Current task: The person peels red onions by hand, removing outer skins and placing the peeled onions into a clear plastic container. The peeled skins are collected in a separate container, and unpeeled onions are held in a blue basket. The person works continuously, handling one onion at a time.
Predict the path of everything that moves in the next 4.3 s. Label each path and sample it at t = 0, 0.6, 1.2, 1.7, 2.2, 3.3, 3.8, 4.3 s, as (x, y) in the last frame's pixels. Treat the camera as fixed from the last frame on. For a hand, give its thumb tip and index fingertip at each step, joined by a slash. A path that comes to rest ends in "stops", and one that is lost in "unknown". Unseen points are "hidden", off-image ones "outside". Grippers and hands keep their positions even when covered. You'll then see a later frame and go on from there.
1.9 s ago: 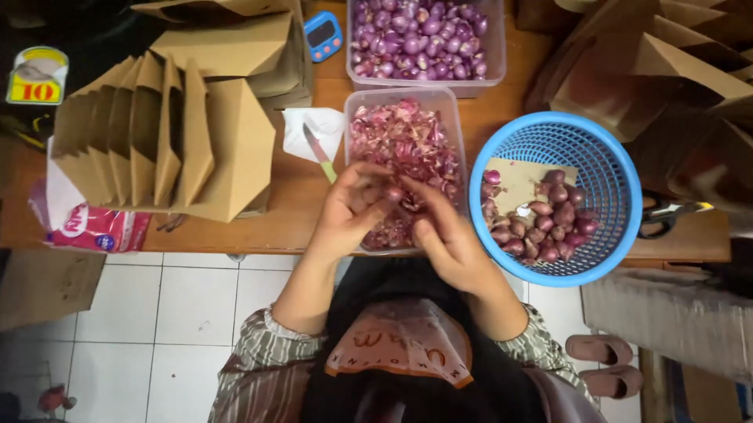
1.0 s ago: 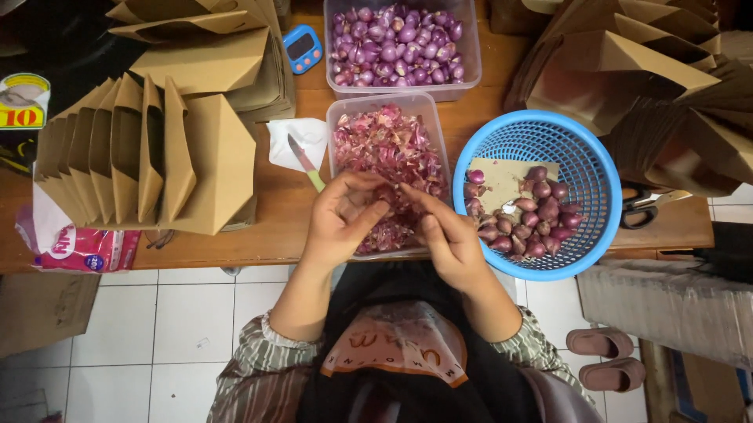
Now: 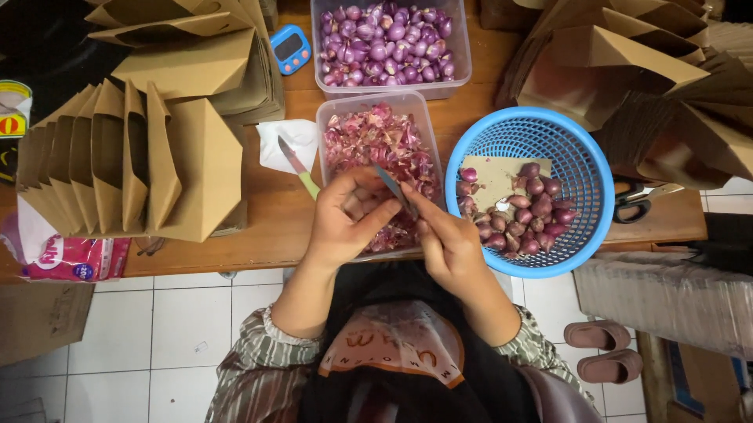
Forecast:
red-handled knife: (400, 196) (402, 199) (414, 185) (420, 197) (438, 187) (395, 211) (391, 209) (407, 209)
left hand: (397, 207)/(384, 184) (396, 204)/(383, 184) (387, 213)/(382, 191) (380, 204)/(370, 178) (377, 209)/(369, 186) (374, 206)/(372, 193) stops
right hand: (425, 222)/(406, 191) (426, 223)/(407, 194) (438, 206)/(419, 179) (416, 226)/(403, 190) (449, 198)/(434, 168) (418, 229)/(394, 199) (418, 231)/(392, 198) (422, 229)/(397, 203)

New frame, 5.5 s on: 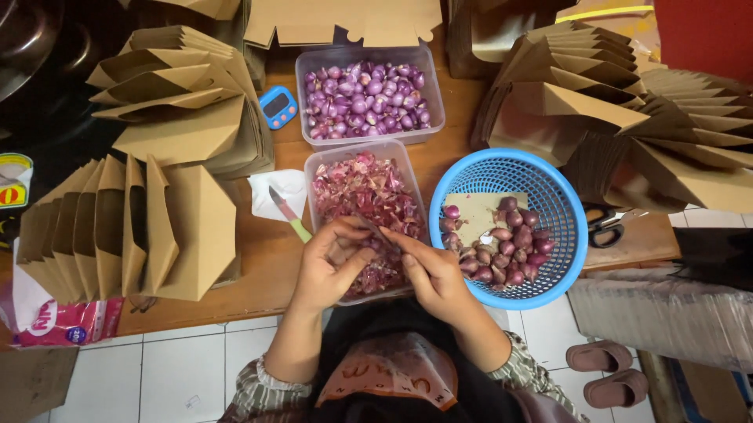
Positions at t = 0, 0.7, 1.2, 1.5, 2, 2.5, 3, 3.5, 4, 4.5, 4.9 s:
red-handled knife: (382, 237) (377, 246) (384, 245) (386, 242) (390, 237) (385, 245) (399, 236) (406, 233) (421, 225) (395, 237) (389, 241)
small red onion: (372, 243) (365, 244) (373, 246) (374, 243) (374, 244) (370, 242) (371, 241) (370, 238) (354, 229) (370, 234) (366, 238)
left hand: (374, 252)/(364, 236) (371, 251)/(365, 237) (379, 252)/(364, 240) (378, 250)/(368, 239) (376, 252)/(373, 237) (374, 249)/(361, 233) (376, 250)/(371, 231) (373, 248)/(368, 232) (357, 237)/(353, 215) (371, 248)/(359, 225) (367, 249)/(351, 233)
right hand: (409, 255)/(387, 236) (402, 258)/(378, 237) (405, 259)/(388, 241) (410, 257)/(392, 240) (417, 257)/(398, 237) (408, 260)/(390, 240) (420, 250)/(399, 227) (425, 250)/(404, 230) (432, 235)/(410, 208) (408, 259)/(386, 233) (410, 260)/(386, 236)

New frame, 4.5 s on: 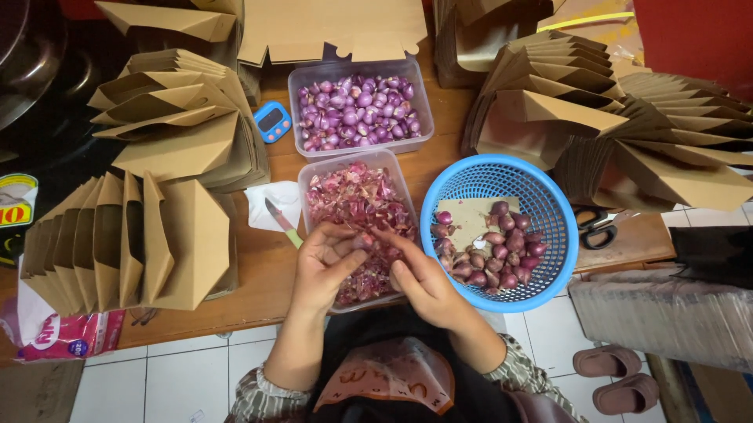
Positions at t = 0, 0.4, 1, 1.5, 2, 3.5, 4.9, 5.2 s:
red-handled knife: (385, 243) (379, 247) (378, 248) (370, 249) (381, 250) (380, 247) (366, 255) (366, 259)
right hand: (398, 264)/(376, 239) (400, 265)/(376, 242) (397, 258)/(370, 242) (392, 268)/(370, 244) (398, 260)/(374, 244) (387, 267)/(367, 238) (388, 267)/(360, 240) (390, 271)/(359, 243)

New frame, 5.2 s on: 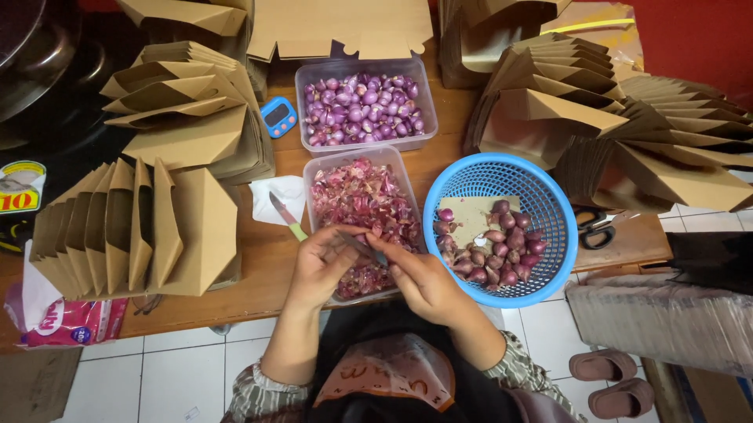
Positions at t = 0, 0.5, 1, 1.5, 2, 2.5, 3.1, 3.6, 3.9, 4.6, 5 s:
red-handled knife: (371, 251) (381, 248) (372, 248) (374, 248) (392, 238) (371, 242) (370, 232) (381, 220) (390, 223) (379, 247) (381, 247)
left hand: (361, 249)/(363, 227) (365, 253)/(360, 231) (363, 254)/(361, 228) (368, 259)/(357, 235) (367, 249)/(357, 225) (359, 246)/(342, 233) (373, 243)/(357, 241) (365, 249)/(359, 236) (362, 242)/(362, 229) (367, 251)/(353, 234) (366, 252)/(351, 234)
right hand: (394, 263)/(364, 235) (402, 259)/(375, 240) (395, 259)/(366, 235) (393, 259)/(365, 239) (405, 243)/(387, 227) (392, 257)/(368, 233) (387, 245)/(370, 229) (404, 237)/(387, 234) (403, 235)/(398, 218) (395, 260)/(368, 236) (392, 258)/(364, 229)

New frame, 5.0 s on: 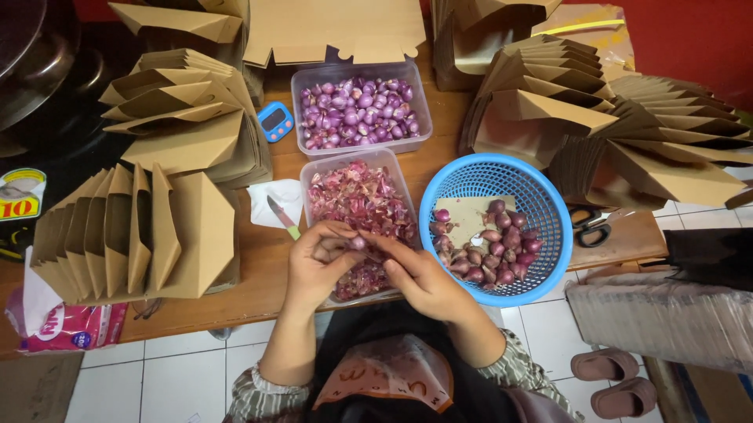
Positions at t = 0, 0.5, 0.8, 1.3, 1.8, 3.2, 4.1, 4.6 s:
red-handled knife: (375, 247) (374, 242) (386, 237) (374, 245) (401, 225) (380, 217) (524, 220) (533, 197)
left hand: (362, 253)/(347, 236) (366, 252)/(352, 235) (363, 251)/(350, 229) (362, 253)/(347, 233) (357, 244)/(345, 224) (362, 252)/(360, 234) (477, 236)/(483, 214) (482, 253)/(491, 233)
right hand: (386, 258)/(359, 230) (399, 255)/(374, 235) (402, 249)/(383, 234) (390, 257)/(365, 237) (407, 238)/(395, 213) (400, 236)/(390, 218) (501, 222)/(517, 232) (519, 218)/(510, 222)

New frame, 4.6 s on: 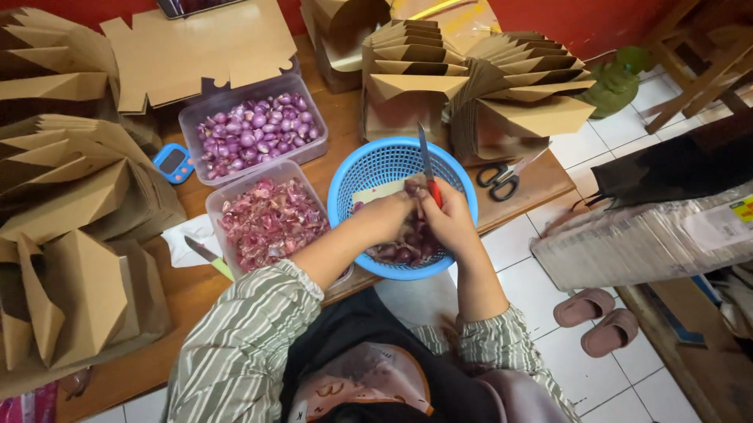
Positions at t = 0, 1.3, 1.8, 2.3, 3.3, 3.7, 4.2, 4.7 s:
red-handled knife: (428, 168) (323, 220) (288, 224) (287, 236) (286, 237) (305, 216) (289, 239) (278, 239)
small red onion: hidden (312, 219) (285, 238) (277, 241) (275, 247) (256, 245) (276, 247) (273, 240)
left hand: (410, 233)/(414, 212) (323, 228)/(305, 212) (286, 246)/(270, 239) (275, 247)/(268, 235) (281, 256)/(268, 235) (255, 249)/(251, 234) (282, 258)/(271, 233) (282, 253)/(266, 240)
right hand: (422, 191)/(415, 196) (346, 229)/(320, 205) (315, 241)/(290, 230) (307, 247)/(284, 238) (314, 244)/(288, 233) (331, 229)/(308, 214) (294, 256)/(273, 234) (297, 256)/(268, 237)

